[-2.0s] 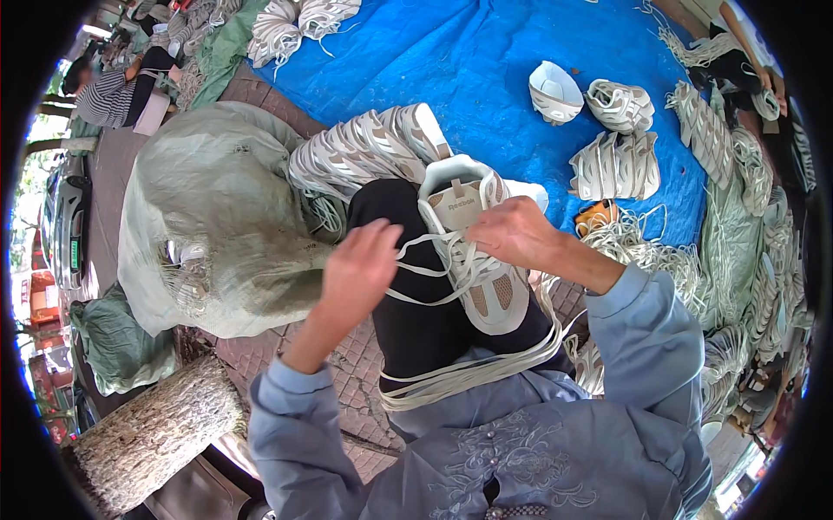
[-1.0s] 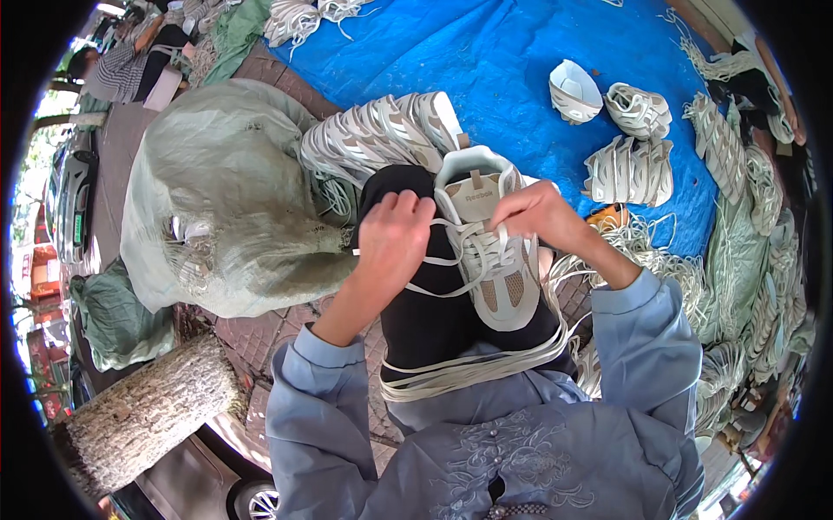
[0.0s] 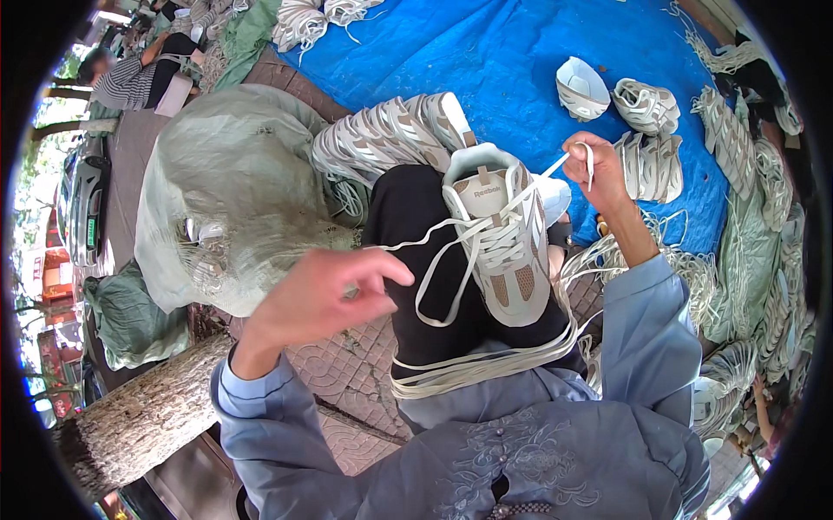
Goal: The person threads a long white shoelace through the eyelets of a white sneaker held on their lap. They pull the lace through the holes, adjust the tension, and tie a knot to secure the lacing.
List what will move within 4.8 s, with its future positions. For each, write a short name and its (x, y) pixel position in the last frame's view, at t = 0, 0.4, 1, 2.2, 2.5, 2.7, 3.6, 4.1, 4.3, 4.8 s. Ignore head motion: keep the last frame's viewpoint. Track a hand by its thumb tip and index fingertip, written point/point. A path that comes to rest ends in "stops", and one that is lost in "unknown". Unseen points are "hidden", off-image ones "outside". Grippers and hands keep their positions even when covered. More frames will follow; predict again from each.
long white shoelace: (492, 235) (492, 236) (498, 230) (491, 230) (493, 229) (495, 229) (496, 230) stops
left hand: (386, 297)/(391, 274) (446, 282)/(444, 267) (454, 251)/(475, 226) (448, 213)/(454, 208) (447, 197)/(450, 190) (443, 186)/(450, 177) (443, 195)/(446, 195) (475, 228)/(479, 219) (481, 215)/(486, 203) (476, 217)/(488, 203)
right hand: (573, 149)/(565, 150) (528, 200)/(518, 188) (524, 177)/(513, 173) (533, 196)/(537, 194) (541, 190)/(545, 188) (545, 189)/(549, 188) (564, 175)/(568, 175) (678, 98)/(681, 100) (680, 79)/(683, 80) (704, 76)/(707, 73)

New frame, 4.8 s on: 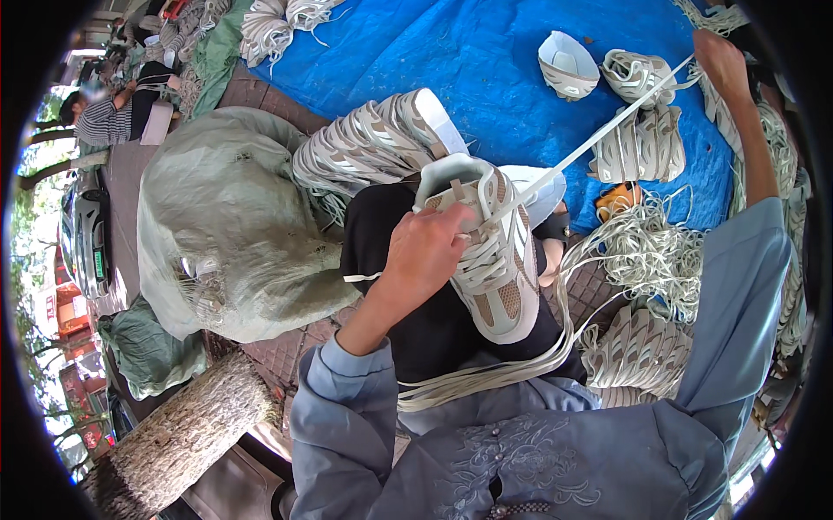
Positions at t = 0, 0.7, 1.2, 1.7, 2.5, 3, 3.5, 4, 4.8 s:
long white shoelace: (487, 240) (480, 245) (475, 255) (469, 256) (467, 257) (496, 260) (495, 264) (486, 261) (486, 262)
left hand: (454, 236)/(465, 219) (446, 240)/(446, 234) (444, 247)/(443, 244) (374, 250)/(376, 250) (367, 251)/(360, 232) (482, 244)/(484, 234) (477, 245)/(477, 246) (475, 256)/(483, 243) (475, 243)/(476, 241)
right hand: (700, 45)/(704, 42) (683, 54)/(682, 51) (504, 240)/(500, 231) (508, 238)/(495, 227) (491, 232)/(494, 232) (507, 238)/(507, 236) (494, 247)/(490, 235) (503, 266)/(505, 258) (490, 249)/(484, 238)

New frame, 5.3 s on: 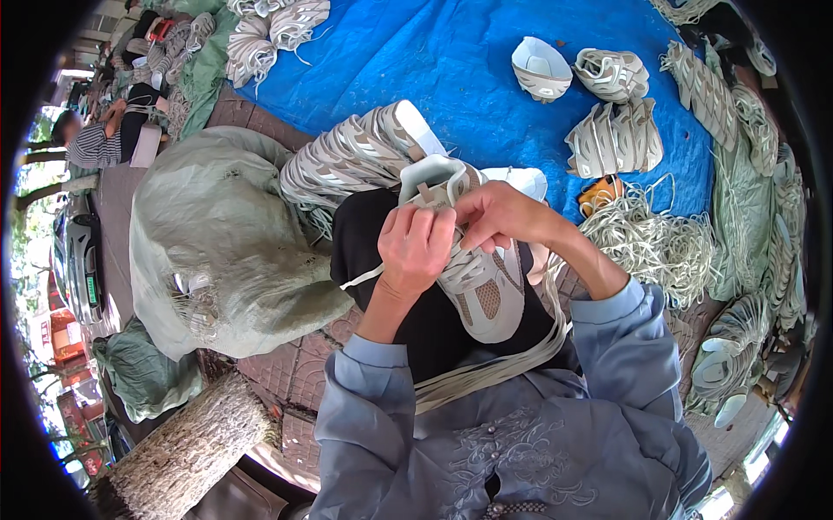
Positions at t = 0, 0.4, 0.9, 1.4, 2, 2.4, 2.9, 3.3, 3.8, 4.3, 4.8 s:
long white shoelace: (465, 255) (462, 249) (462, 250) (458, 250) (451, 247) (460, 240) (461, 240) (489, 220) (484, 233) (470, 239) (461, 245)
left hand: (439, 221)/(450, 213) (436, 230)/(438, 220) (436, 251)/(430, 241) (405, 238)/(404, 239) (317, 237)/(319, 229) (324, 255)/(324, 248) (204, 268)/(204, 259) (164, 326)/(165, 320) (427, 278)/(410, 248) (423, 244)/(407, 241) (269, 267)/(270, 260)
right hand: (467, 240)/(461, 235) (477, 240)/(485, 234) (489, 250)/(493, 241) (477, 233)/(481, 225) (468, 228)/(470, 225) (505, 207)/(505, 205) (621, 127)/(626, 133) (665, 93)/(655, 86) (715, 98)/(706, 88) (694, 99)/(684, 88) (729, 98)/(718, 85)

